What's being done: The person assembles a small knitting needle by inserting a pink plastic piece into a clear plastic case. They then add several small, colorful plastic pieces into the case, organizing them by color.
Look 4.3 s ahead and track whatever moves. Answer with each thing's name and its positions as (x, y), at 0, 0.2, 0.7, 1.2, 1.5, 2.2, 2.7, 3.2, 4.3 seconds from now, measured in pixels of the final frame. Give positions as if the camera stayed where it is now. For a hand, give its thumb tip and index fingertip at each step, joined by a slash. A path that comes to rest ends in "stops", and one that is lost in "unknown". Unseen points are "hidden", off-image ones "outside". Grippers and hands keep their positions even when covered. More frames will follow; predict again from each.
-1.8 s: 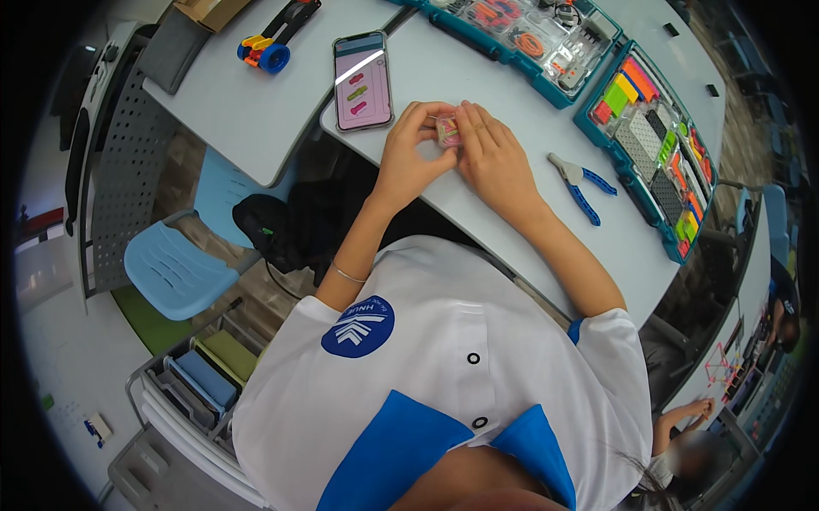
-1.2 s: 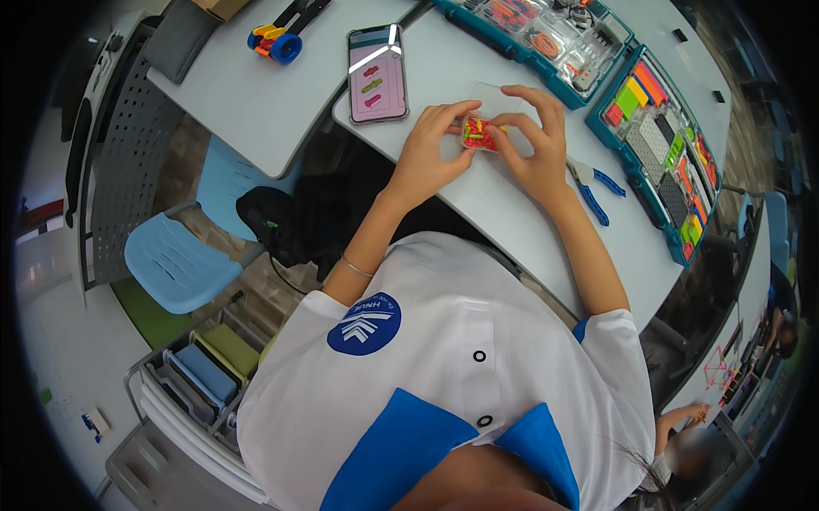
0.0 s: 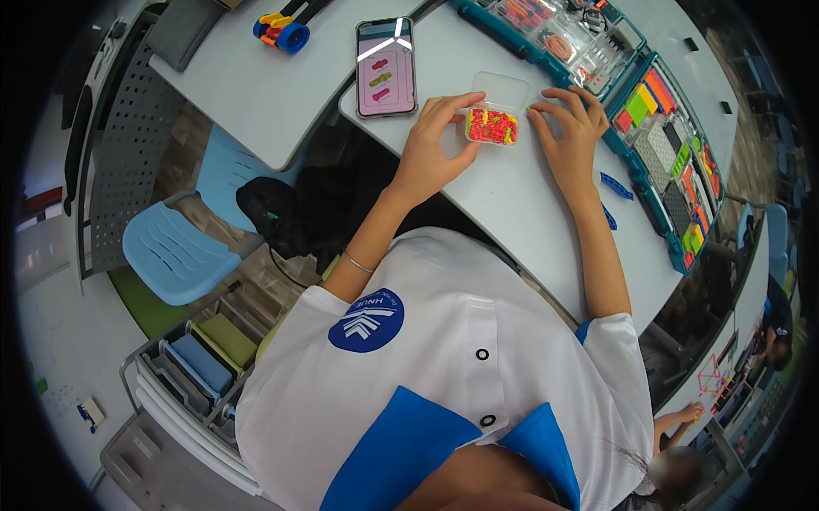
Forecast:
clear plastic case of red, yellow and green pins: (493, 125) (493, 126) (497, 135) (499, 137) (500, 133) (478, 107) (487, 125) stops
left hand: (476, 143)/(483, 94) (475, 144)/(484, 96) (481, 153)/(495, 107) (481, 157)/(496, 110) (485, 154)/(497, 107) (470, 129)/(461, 84) (479, 142)/(489, 102) stops
right hand: (534, 114)/(537, 110) (540, 109)/(544, 103) (494, 137)/(492, 127) (496, 138)/(494, 128) (501, 130)/(503, 121) (516, 125)/(519, 117) (493, 133)/(491, 123) (493, 124)/(502, 116) (494, 129)/(492, 117)

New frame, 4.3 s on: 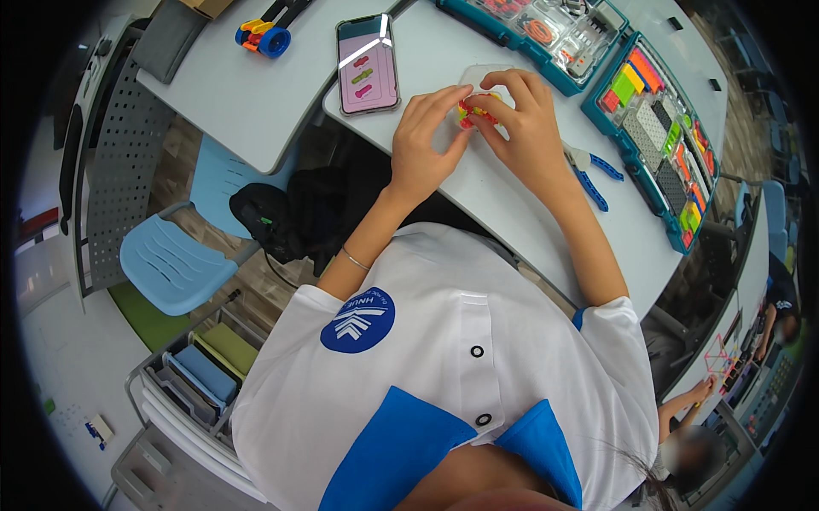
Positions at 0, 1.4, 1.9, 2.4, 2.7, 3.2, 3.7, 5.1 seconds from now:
clear plastic case of red, yellow and green pins: (476, 110) (473, 110) (468, 99) (461, 95) stops
left hand: (465, 128)/(471, 89) (459, 126)/(467, 88) (454, 121)/(452, 80) (451, 116)/(444, 75) stops
right hand: (479, 118)/(476, 105) (478, 116)/(479, 104) (523, 102)/(525, 95) (526, 118)/(527, 112) (519, 122)/(517, 112) (518, 119)/(511, 105) (532, 122)/(521, 115) (502, 123)/(500, 109)

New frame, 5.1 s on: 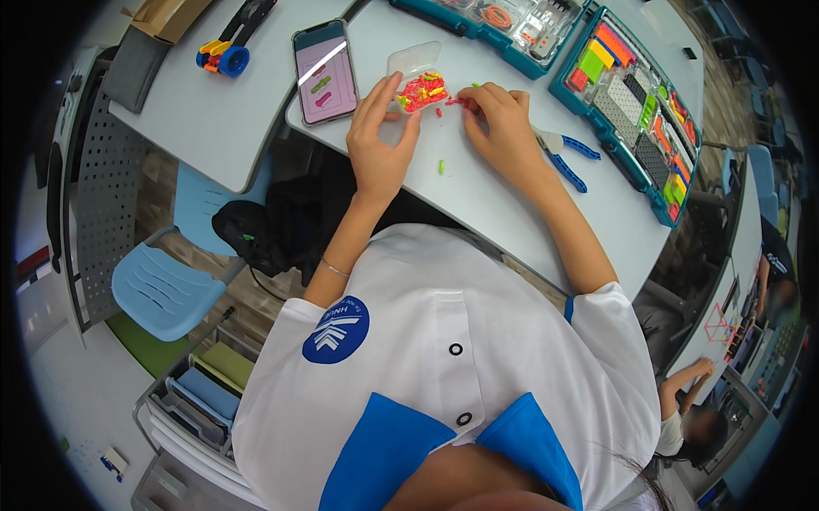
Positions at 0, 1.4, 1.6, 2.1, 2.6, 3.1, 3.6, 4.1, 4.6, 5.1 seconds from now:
clear plastic case of red, yellow and green pins: (421, 91) (437, 102) (437, 103) (436, 103) (439, 104) (439, 108) (439, 109) (426, 97) (415, 90) (414, 92)
left hand: (414, 113)/(400, 74) (431, 126)/(423, 82) (431, 126)/(423, 83) (433, 127)/(422, 82) (432, 129)/(423, 83) (432, 132)/(425, 86) (431, 134)/(426, 87) (419, 121)/(404, 78) (410, 115)/(390, 77) (410, 116)/(390, 79)
right hand: (468, 115)/(464, 101) (449, 124)/(449, 112) (449, 122)/(448, 110) (458, 123)/(453, 115) (459, 126)/(454, 117) (458, 129)/(455, 120) (460, 135)/(459, 124) (491, 95)/(494, 87) (477, 103)/(476, 94) (473, 102)/(470, 95)

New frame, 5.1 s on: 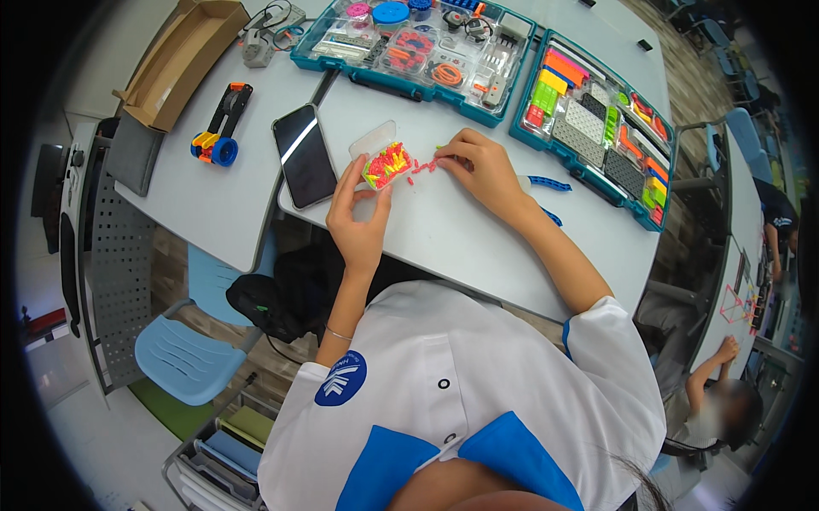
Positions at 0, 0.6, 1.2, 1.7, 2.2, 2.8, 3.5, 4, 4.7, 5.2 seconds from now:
clear plastic case of red, yellow and green pins: (386, 164) (388, 166) (386, 163) (378, 164) (362, 189) (378, 218) (425, 165) (443, 66) (449, 72) (449, 72)
clear plastic case of pink, black and orange parts: (409, 54) (409, 54) (409, 54) (409, 54) (409, 54) (409, 54) (409, 54) (404, 52) (402, 76) (409, 204)
bunch of small red pins: (424, 167) (424, 170) (414, 172) (404, 182) stops
left hand: (387, 187)/(362, 155) (387, 189)/(364, 156) (387, 184)/(364, 152) (383, 186)/(357, 153) (370, 208)/(337, 177) (377, 237)/(344, 198) (405, 189)/(382, 147) (406, 60)/(388, 41) (419, 79)/(395, 56) (412, 227)/(405, 182)
right hand: (443, 161)/(439, 155) (441, 169)/(436, 149) (426, 162)/(416, 152) (417, 193)/(433, 137) (370, 212)/(368, 151) (397, 235)/(384, 177) (417, 174)/(416, 158) (439, 59)/(442, 50) (440, 70)/(451, 45) (413, 228)/(402, 172)

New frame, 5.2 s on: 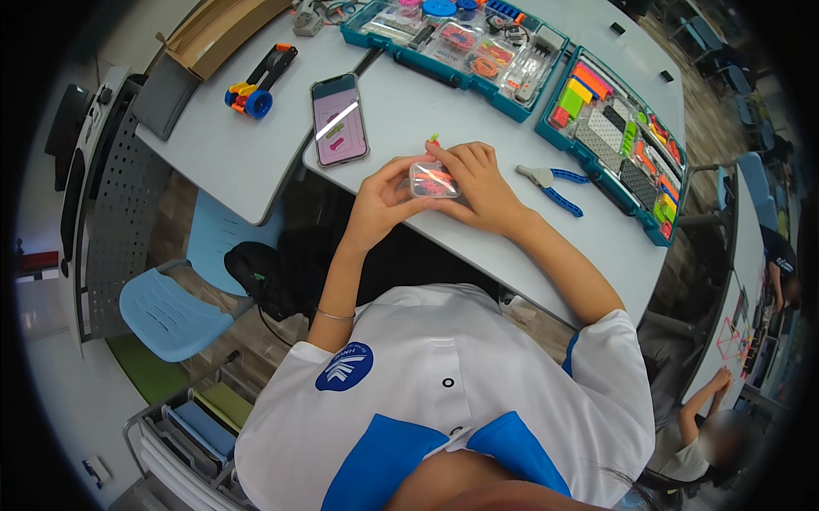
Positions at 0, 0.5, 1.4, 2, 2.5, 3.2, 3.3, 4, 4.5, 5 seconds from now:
left hand: (435, 201)/(434, 158) (433, 205)/(430, 166) (435, 200)/(427, 158) (435, 202)/(427, 164) (433, 201)/(419, 151) (441, 207)/(420, 147) stops
right hand: (434, 206)/(432, 148) (442, 207)/(428, 152) (442, 197)/(442, 179) (449, 208)/(449, 182) (455, 149)/(453, 132) (439, 188)/(435, 178) (439, 188)/(438, 177) (443, 196)/(440, 187) (443, 188)/(447, 179) (442, 189)/(445, 177)

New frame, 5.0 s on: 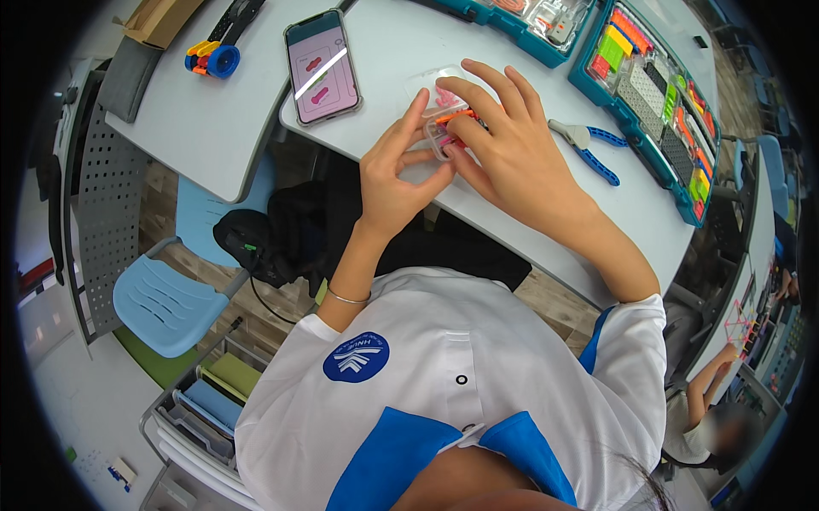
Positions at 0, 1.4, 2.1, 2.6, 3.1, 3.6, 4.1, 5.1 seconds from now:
clear plastic case of pink, black and orange parts: (452, 132) (449, 133) (419, 106) (443, 113) (447, 120) (452, 125) (454, 127) (454, 134)
pink plastic pin: hidden hidden (493, 66) (485, 73) (476, 82) hidden hidden hidden
orange plastic rod: (450, 118) (443, 120) (404, 96) (426, 105) (432, 127) (437, 134) (438, 135) (463, 181)
left hand: (452, 159)/(426, 87) (443, 158)/(414, 87) (427, 135)/(372, 79) (445, 142)/(402, 76) (451, 147)/(415, 78) (448, 151)/(427, 84) (448, 151)/(432, 85) (447, 161)/(430, 88)
right hand: (456, 147)/(460, 132) (459, 163)/(455, 154) (504, 71)/(502, 64) (479, 97)/(481, 86) (461, 126)/(460, 112) (452, 130)/(445, 121) (450, 133)/(445, 125) (440, 139)/(447, 132)

